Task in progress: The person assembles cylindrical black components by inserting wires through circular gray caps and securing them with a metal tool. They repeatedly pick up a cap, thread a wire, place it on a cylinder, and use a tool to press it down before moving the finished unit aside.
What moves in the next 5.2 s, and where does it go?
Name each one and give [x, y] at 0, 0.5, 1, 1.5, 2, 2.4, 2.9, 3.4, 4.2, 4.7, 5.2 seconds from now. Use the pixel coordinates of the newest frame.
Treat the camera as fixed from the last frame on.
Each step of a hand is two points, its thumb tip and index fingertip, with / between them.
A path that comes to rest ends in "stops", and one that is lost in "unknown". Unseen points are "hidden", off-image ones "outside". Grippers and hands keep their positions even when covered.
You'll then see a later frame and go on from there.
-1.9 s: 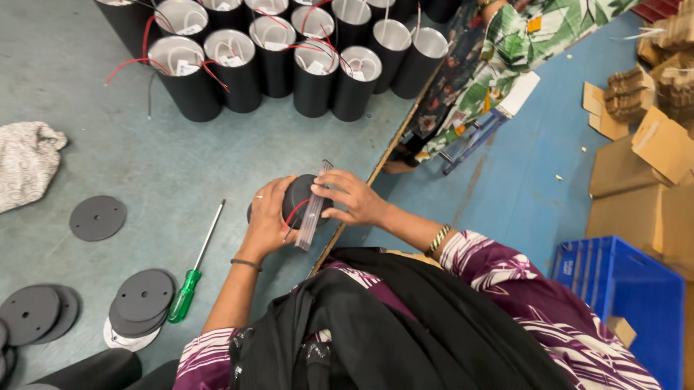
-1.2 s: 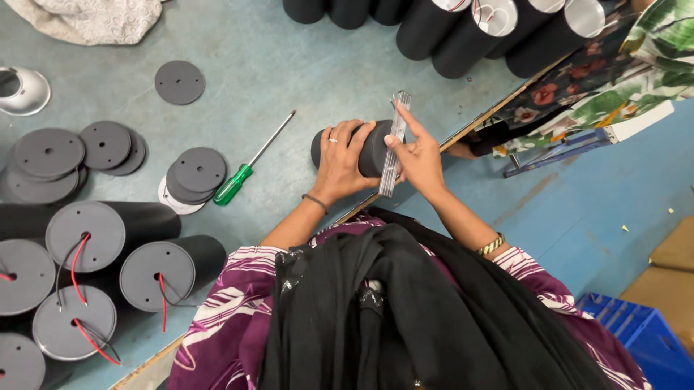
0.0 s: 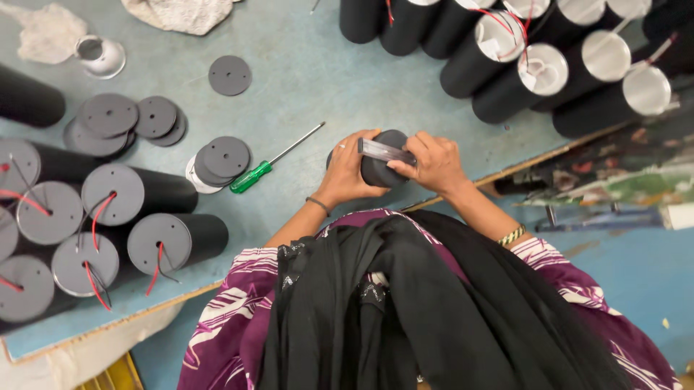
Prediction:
black cylinder with gray cap: [372, 160] [367, 161] [373, 148] [157, 112] outside outside outside stops
flat metal bar tool: [390, 154] [368, 154] [378, 77] [374, 104] [351, 141] [361, 132] stops
black cylinder with wires: [361, 18] [361, 18] [361, 18] [361, 18] [361, 18] [361, 18] [356, 18] [307, 172] [306, 176] [306, 186] [302, 191]
round gray cap: [226, 156] [226, 156] [226, 156] [226, 156] [226, 156] [226, 156] [226, 156] [226, 156] [234, 155] [297, 117] [303, 141]
left hand: [386, 190]/[376, 131] [395, 181]/[348, 131] [396, 168]/[366, 113] unknown
right hand: [388, 164]/[411, 151] [380, 159]/[377, 139] [397, 79]/[387, 73] [387, 111]/[388, 104] [358, 152]/[371, 145] [360, 87]/[370, 56] [344, 44]/[349, 32] [311, 203]/[302, 191] [249, 177]/[210, 156] [302, 105]/[284, 83] [325, 123]/[288, 107]

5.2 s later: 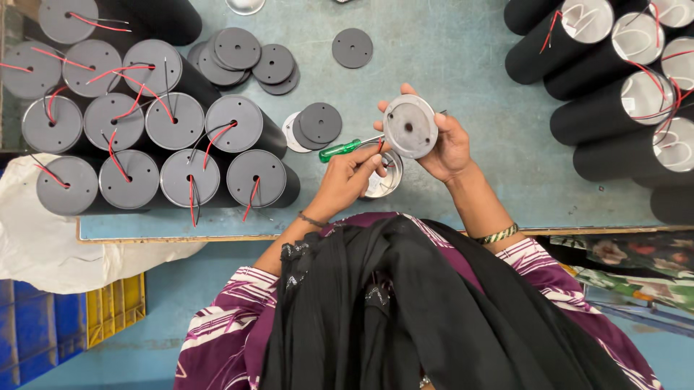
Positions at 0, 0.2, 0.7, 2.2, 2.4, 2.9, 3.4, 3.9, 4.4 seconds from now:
black cylinder with wires: [378, 174] [380, 175] [381, 176] [389, 147] [400, 162] [403, 151] stops
round gray cap: [410, 126] [407, 128] [393, 144] [396, 135] [407, 154] [414, 147] [410, 149] stops
left hand: [378, 157]/[388, 152] [376, 154]/[383, 150] [381, 162]/[386, 167] [395, 171]/[384, 114] [407, 182]/[406, 133] [409, 175]/[406, 120] [397, 174]/[413, 119] [401, 173]/[411, 119] [406, 172]/[397, 119]
right hand: [440, 115]/[402, 88] [436, 117]/[398, 89] [420, 138]/[385, 108] [387, 153]/[379, 127] [395, 169]/[396, 138] [395, 162]/[408, 130] [392, 164]/[407, 129] [392, 159]/[409, 127] [390, 159]/[401, 127]

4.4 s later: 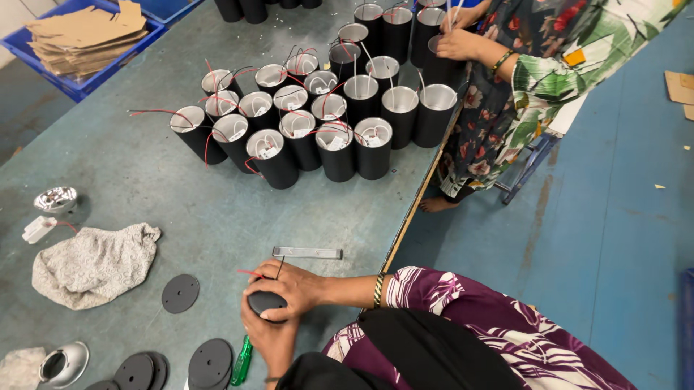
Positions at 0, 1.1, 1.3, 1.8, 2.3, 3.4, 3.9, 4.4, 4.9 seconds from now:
black cylinder with wires: [269, 305] [310, 299] [317, 316] [299, 310] [313, 364] [312, 347] [309, 348] [311, 353] [317, 352]
round gray cap: [268, 297] [309, 280] [321, 292] [301, 296] [318, 360] [321, 346] [315, 344] [316, 350] [324, 345]
left hand: [296, 304]/[246, 291] [334, 316]/[285, 293] [340, 332]/[292, 297] [318, 320]/[277, 297] [332, 372]/[295, 330] [323, 375]/[315, 313] [322, 369]/[299, 310] [329, 368]/[298, 320] [343, 360]/[304, 324]
right hand: [269, 318]/[250, 294] [300, 288]/[293, 271] [317, 302]/[303, 284] [298, 307]/[287, 284] [317, 378]/[301, 355] [344, 380]/[322, 375] [322, 367]/[303, 351] [320, 368]/[304, 346] [321, 357]/[312, 330]

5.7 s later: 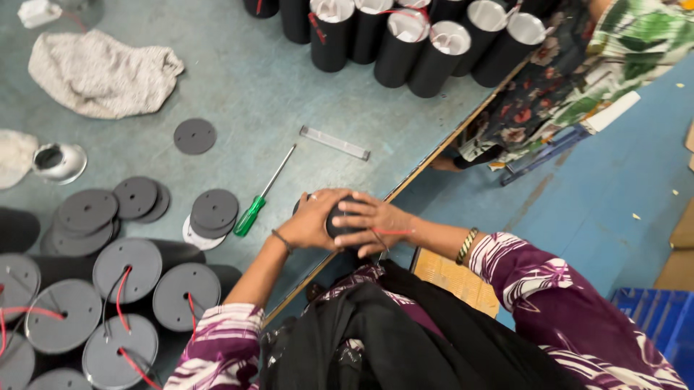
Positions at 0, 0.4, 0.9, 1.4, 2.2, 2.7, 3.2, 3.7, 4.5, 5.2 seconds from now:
black cylinder with wires: [329, 216] [334, 220] [350, 230] [331, 205] [325, 194] [329, 187] [143, 108] outside hidden hidden
round gray cap: [347, 218] [356, 221] [393, 233] [342, 199] [340, 182] [351, 163] [142, 94] outside hidden hidden
black cylinder with wires: [330, 32] [330, 32] [330, 32] [330, 32] [330, 32] [330, 32] [330, 32] [330, 32] [330, 32] [317, 128]
left hand: [341, 249]/[351, 193] [354, 247]/[346, 193] [374, 256]/[376, 211] [340, 236]/[323, 178] [356, 207]/[318, 141] [370, 175]/[331, 141] [209, 132]/[133, 84] outside outside [314, 135]/[294, 121]
right hand: [357, 254]/[336, 240] [359, 232]/[343, 211] [395, 212]/[383, 205] [374, 260]/[365, 245] [355, 200]/[329, 182] [351, 165]/[334, 154] [331, 151]/[322, 126] [327, 160]/[328, 147] [350, 65]/[351, 63] [331, 129]/[323, 118]

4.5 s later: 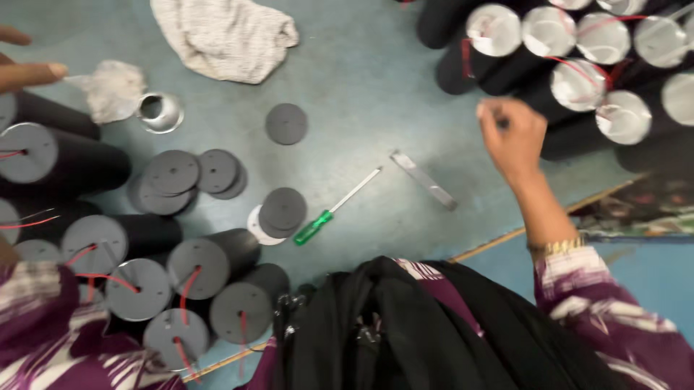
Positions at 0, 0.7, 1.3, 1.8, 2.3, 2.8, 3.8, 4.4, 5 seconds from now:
black cylinder with wires: [477, 49] [404, 143] [383, 195] [409, 166] [402, 180] [373, 200] [378, 197] [376, 193] [378, 201]
round gray cap: [284, 208] [284, 208] [284, 208] [286, 197] [341, 123] [414, 148] [427, 205] [421, 203] [385, 220]
left hand: [108, 76]/[36, 20] [408, 184]/[392, 159] [374, 206]/[366, 190] [410, 195]/[414, 171] [400, 207]/[401, 196] [385, 216]/[377, 186] [388, 212]/[385, 213] [404, 224]/[402, 216] [343, 223]/[336, 206]
right hand: [480, 112]/[482, 111] [429, 184]/[426, 171] [394, 201]/[392, 202] [315, 206]/[264, 213] [340, 141]/[319, 103] [426, 151]/[412, 115] [455, 210]/[429, 163] [445, 215]/[423, 165] [393, 237]/[377, 202]

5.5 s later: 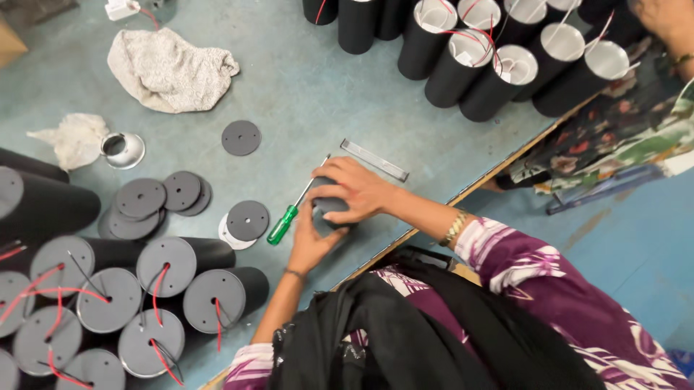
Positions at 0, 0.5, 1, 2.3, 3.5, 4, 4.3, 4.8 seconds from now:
black cylinder with wires: [331, 210] [353, 206] [350, 207] [355, 211] [361, 213] [368, 207] stops
round gray cap: [332, 196] [359, 200] [355, 201] [360, 208] [367, 209] [375, 204] stops
left hand: [347, 229]/[319, 190] [364, 226]/[346, 176] [359, 227]/[344, 179] [361, 231]/[351, 180] [365, 233]/[354, 182] [370, 231]/[367, 179] stops
right hand: [331, 219]/[311, 198] [354, 222]/[340, 196] [346, 224]/[335, 199] [355, 231]/[344, 204] [361, 230]/[349, 202] [378, 235]/[356, 200] stops

